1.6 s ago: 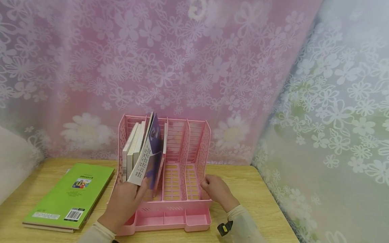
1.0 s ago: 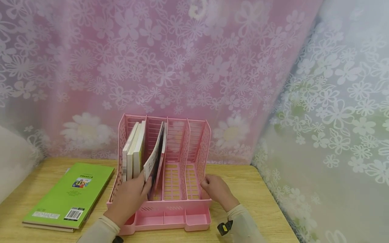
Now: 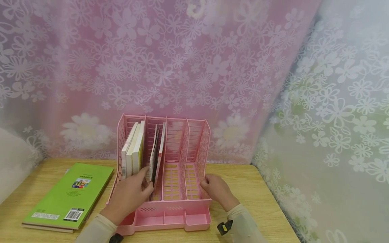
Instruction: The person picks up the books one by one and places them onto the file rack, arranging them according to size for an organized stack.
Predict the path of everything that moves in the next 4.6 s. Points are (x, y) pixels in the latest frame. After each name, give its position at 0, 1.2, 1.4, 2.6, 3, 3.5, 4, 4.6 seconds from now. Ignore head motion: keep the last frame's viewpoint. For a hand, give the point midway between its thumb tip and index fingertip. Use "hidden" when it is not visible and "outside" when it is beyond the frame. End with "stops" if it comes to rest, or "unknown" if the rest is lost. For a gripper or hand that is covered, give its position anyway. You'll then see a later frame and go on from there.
green book: (71, 194) (71, 194) (71, 194) (71, 194) (71, 194) (71, 194) (72, 193) (75, 180)
left hand: (157, 174) (162, 175) (163, 176) (118, 187) (120, 191) (119, 190) (96, 193) (90, 185)

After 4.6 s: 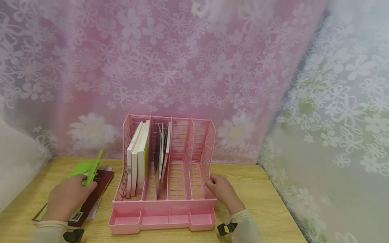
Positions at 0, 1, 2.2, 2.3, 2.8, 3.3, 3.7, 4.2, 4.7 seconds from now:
green book: (82, 178) (89, 176) (91, 173) (90, 171) (55, 138) (59, 155) (141, 159) (173, 160) (176, 156)
left hand: (97, 183) (85, 177) (94, 168) (95, 166) (77, 152) (91, 169) (153, 180) (180, 181) (184, 173)

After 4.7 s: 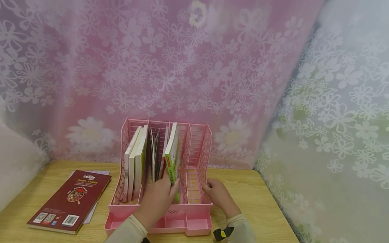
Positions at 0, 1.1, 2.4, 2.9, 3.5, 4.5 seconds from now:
green book: (173, 159) (174, 160) (185, 163) (184, 164) (186, 165) (184, 168)
left hand: (180, 177) (180, 167) (190, 169) (190, 169) (194, 165) (182, 169)

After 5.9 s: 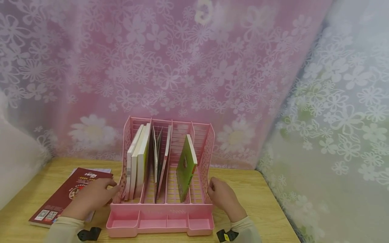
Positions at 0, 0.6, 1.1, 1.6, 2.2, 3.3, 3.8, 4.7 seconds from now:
dark red book: (72, 196) (72, 196) (75, 196) (74, 193) (90, 160) (101, 165) (95, 150) (83, 138)
left hand: (125, 184) (102, 194) (102, 196) (103, 190) (90, 163) (104, 162) (98, 158) (91, 149)

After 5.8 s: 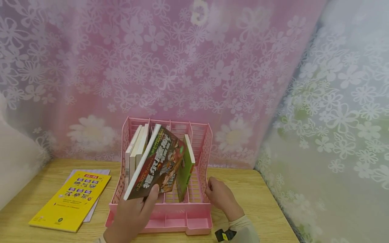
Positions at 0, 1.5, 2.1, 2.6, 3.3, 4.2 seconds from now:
dark red book: (157, 163) (177, 162) (177, 162) (181, 162) stops
left hand: (163, 177) (180, 169) (181, 169) (184, 167) (186, 170) (187, 189)

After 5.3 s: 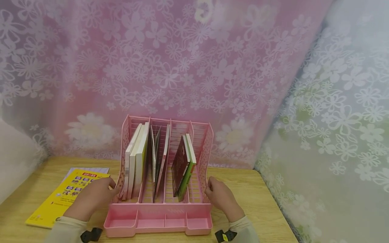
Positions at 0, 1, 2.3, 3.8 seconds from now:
yellow book: (69, 197) (71, 197) (85, 174) (97, 178)
left hand: (124, 189) (98, 191) (94, 179) (95, 170)

